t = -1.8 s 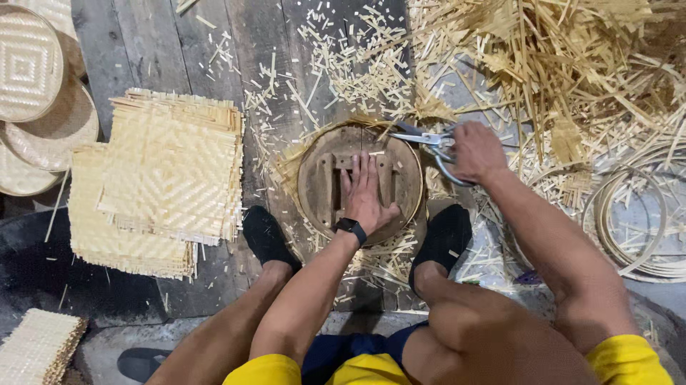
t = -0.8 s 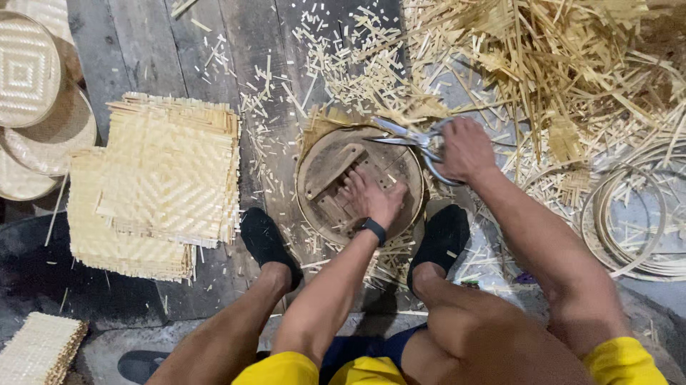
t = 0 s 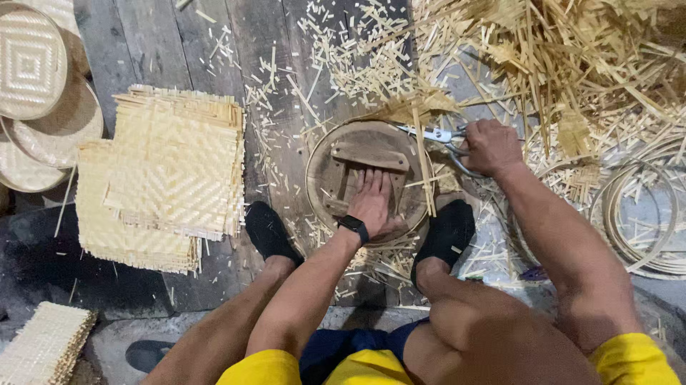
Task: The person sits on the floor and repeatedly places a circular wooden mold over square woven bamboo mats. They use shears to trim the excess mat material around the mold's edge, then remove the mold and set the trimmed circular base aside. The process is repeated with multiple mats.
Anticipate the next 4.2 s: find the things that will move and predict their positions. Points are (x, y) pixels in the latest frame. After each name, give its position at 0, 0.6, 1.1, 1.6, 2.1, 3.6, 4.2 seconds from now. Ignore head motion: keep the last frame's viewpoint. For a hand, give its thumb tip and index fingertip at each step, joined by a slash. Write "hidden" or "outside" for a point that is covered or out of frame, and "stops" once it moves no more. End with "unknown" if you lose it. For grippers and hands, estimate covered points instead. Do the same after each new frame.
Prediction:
large metal shears: (448, 139) (427, 134) (441, 130) (528, 90) (500, 163) stops
round wooden mold: (368, 180) (371, 184) (371, 187) (372, 187) (380, 192) (377, 158) (379, 158)
round woven bamboo tray with rim: (369, 182) (371, 185) (371, 188) (372, 187) (381, 193) (377, 158) (379, 157)
left hand: (400, 219)/(382, 171) (383, 216)/(387, 183) (369, 231)/(387, 194) (382, 211)/(382, 198) (397, 134)/(391, 134) (347, 210)/(343, 212) (339, 197)/(340, 205)
right hand: (457, 150)/(471, 136) (441, 147)/(454, 123) (449, 146)/(468, 128) (512, 117)/(554, 108) (431, 179)/(435, 179) (439, 173)/(441, 176) (382, 180)/(392, 154)

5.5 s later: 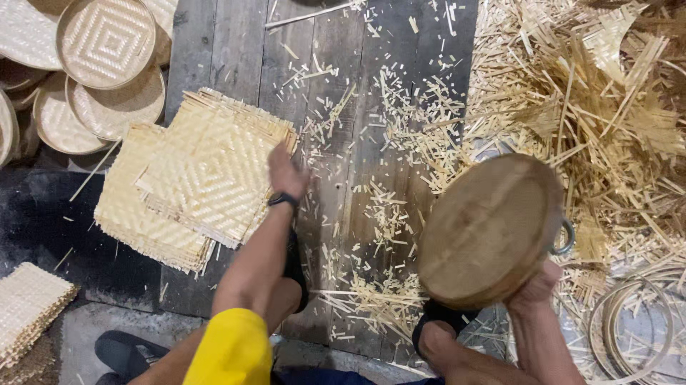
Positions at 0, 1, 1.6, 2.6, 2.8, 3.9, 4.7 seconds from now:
round wooden mold: (490, 230) (410, 198) (410, 198) (398, 192) stops
square woven bamboo mat: (218, 166) (222, 159) (227, 164) (301, 147) (199, 123) (400, 197) (421, 186)
stack of square woven mats: (218, 168) (218, 168) (229, 166) (282, 141) stops
left hand: (309, 165)/(283, 138) (270, 208)/(235, 185) (266, 206)/(256, 197) (271, 185)/(271, 186) (189, 165)/(189, 169) (336, 196)/(327, 194) (389, 240)/(387, 232)
right hand: (530, 246)/(509, 208) (452, 240)/(439, 240) (454, 253)/(442, 260) (497, 229)/(475, 230) (504, 232)/(481, 233) (458, 218)/(482, 201) (401, 239)/(404, 208)

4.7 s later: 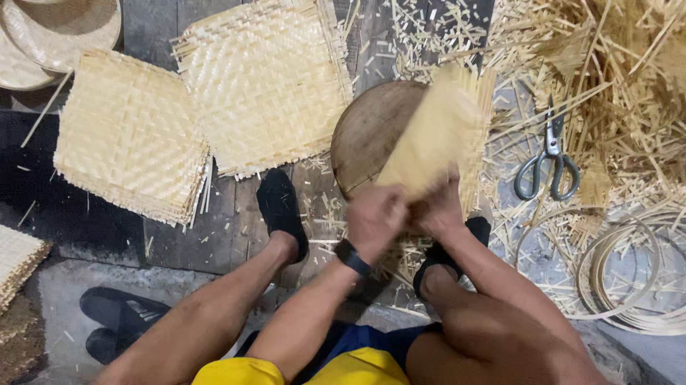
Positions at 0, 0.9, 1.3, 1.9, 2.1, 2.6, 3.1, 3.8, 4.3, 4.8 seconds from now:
square woven bamboo mat: (434, 139) (410, 140) (433, 137) stops
thin bamboo hoop: (586, 262) (598, 265) (657, 249) (633, 278) (618, 318) (530, 363) (555, 194) (536, 205) (515, 200) (506, 179)
left hand: (396, 200)/(396, 191) (328, 138)/(311, 132) (324, 122)/(290, 104) (622, 265)/(582, 247) (538, 241)/(520, 271) (554, 201)/(480, 270) (362, 121)/(411, 159) (390, 83)/(390, 132) (411, 82)/(389, 137) (347, 72)/(373, 128)
right hand: (401, 198)/(406, 165) (541, 243)/(560, 245) (602, 272)/(604, 268) outside outside (535, 274)/(559, 282) outside outside outside outside/(683, 182)

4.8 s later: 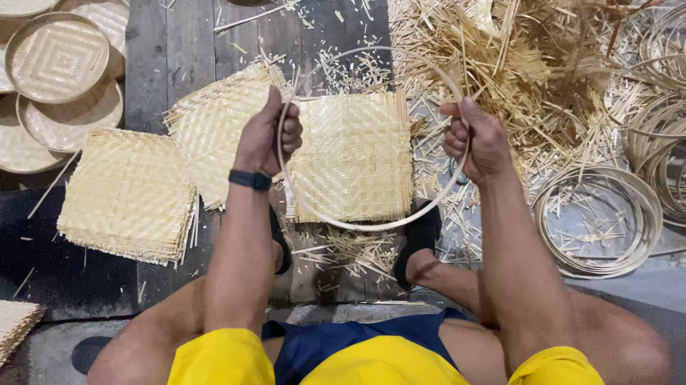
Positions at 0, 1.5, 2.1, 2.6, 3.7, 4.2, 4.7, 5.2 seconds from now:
thin bamboo hoop: (374, 138) (352, 163) (353, 165) (354, 168) (358, 171) (360, 159) (359, 171) (354, 175)
left hand: (272, 90)/(291, 117) (299, 170)/(294, 168) (299, 174)/(294, 172) (300, 177)/(296, 175) (305, 179)/(298, 174) (343, 112)/(342, 110) (345, 118)/(347, 114) (345, 123)/(341, 132)
right hand: (469, 97)/(443, 110) (404, 158)/(406, 154) (402, 160)/(406, 157) (403, 166)/(406, 164) (324, 178)/(337, 168) (338, 217)/(337, 176) (328, 211)/(330, 182) (360, 120)/(361, 126)

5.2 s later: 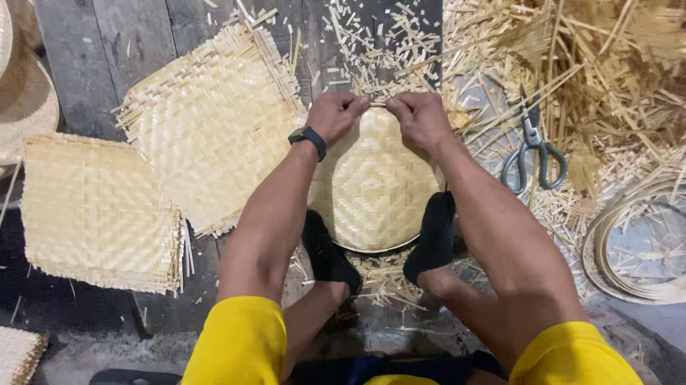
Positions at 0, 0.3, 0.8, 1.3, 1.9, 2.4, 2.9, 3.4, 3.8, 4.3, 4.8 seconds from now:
large metal shears: (533, 143) (533, 143) (533, 143) (533, 143) (533, 143) (533, 143) (533, 143) (518, 152) (503, 191) (465, 184) (469, 174)
square woven bamboo mat: (375, 178) (369, 176) (367, 175) (365, 174) (355, 151) (349, 183) (377, 178) (376, 187) (380, 184) (375, 182) (372, 186)
thin bamboo hoop: (375, 178) (369, 176) (367, 175) (365, 175) (355, 152) (349, 185) (376, 182) (373, 188) (377, 186) (373, 183) (370, 185)
left hand: (365, 103)/(357, 111) (362, 99)/(344, 114) (324, 110)/(318, 126) (300, 127)/(302, 157) (233, 161)/(242, 175) (261, 173)/(281, 173) (266, 166)/(308, 166) (387, 171)/(343, 153) (417, 205)/(408, 156) (410, 207)/(405, 161) (399, 224)/(414, 182)
right hand: (388, 106)/(390, 113) (419, 115)/(419, 117) (418, 111)/(418, 128) (421, 109)/(416, 123) (652, 133)/(661, 142) (421, 185)/(421, 190) (499, 165)/(466, 161) (501, 182)/(524, 169) (480, 209)/(486, 205) (461, 197)/(473, 183) (467, 182)/(479, 175)

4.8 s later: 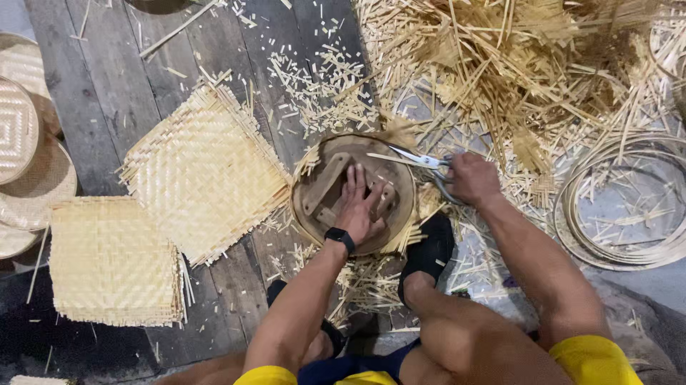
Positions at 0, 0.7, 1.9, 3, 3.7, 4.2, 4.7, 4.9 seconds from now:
large metal shears: (435, 166) (411, 152) (429, 165) (399, 156) (427, 154) (417, 161) (426, 162) (401, 152)
left hand: (382, 223)/(385, 182) (365, 232)/(387, 199) (367, 241)/(374, 204) (387, 231)/(369, 176) (380, 210)/(342, 184) (392, 227)/(362, 191) (379, 247)/(371, 203) (377, 243)/(375, 202)
right hand: (442, 175)/(454, 166) (420, 164)/(431, 145) (433, 178)/(446, 162) (412, 169)/(422, 152) (433, 168)/(451, 158) (429, 175)/(441, 162) (436, 171)/(444, 158) (413, 170)/(428, 149)

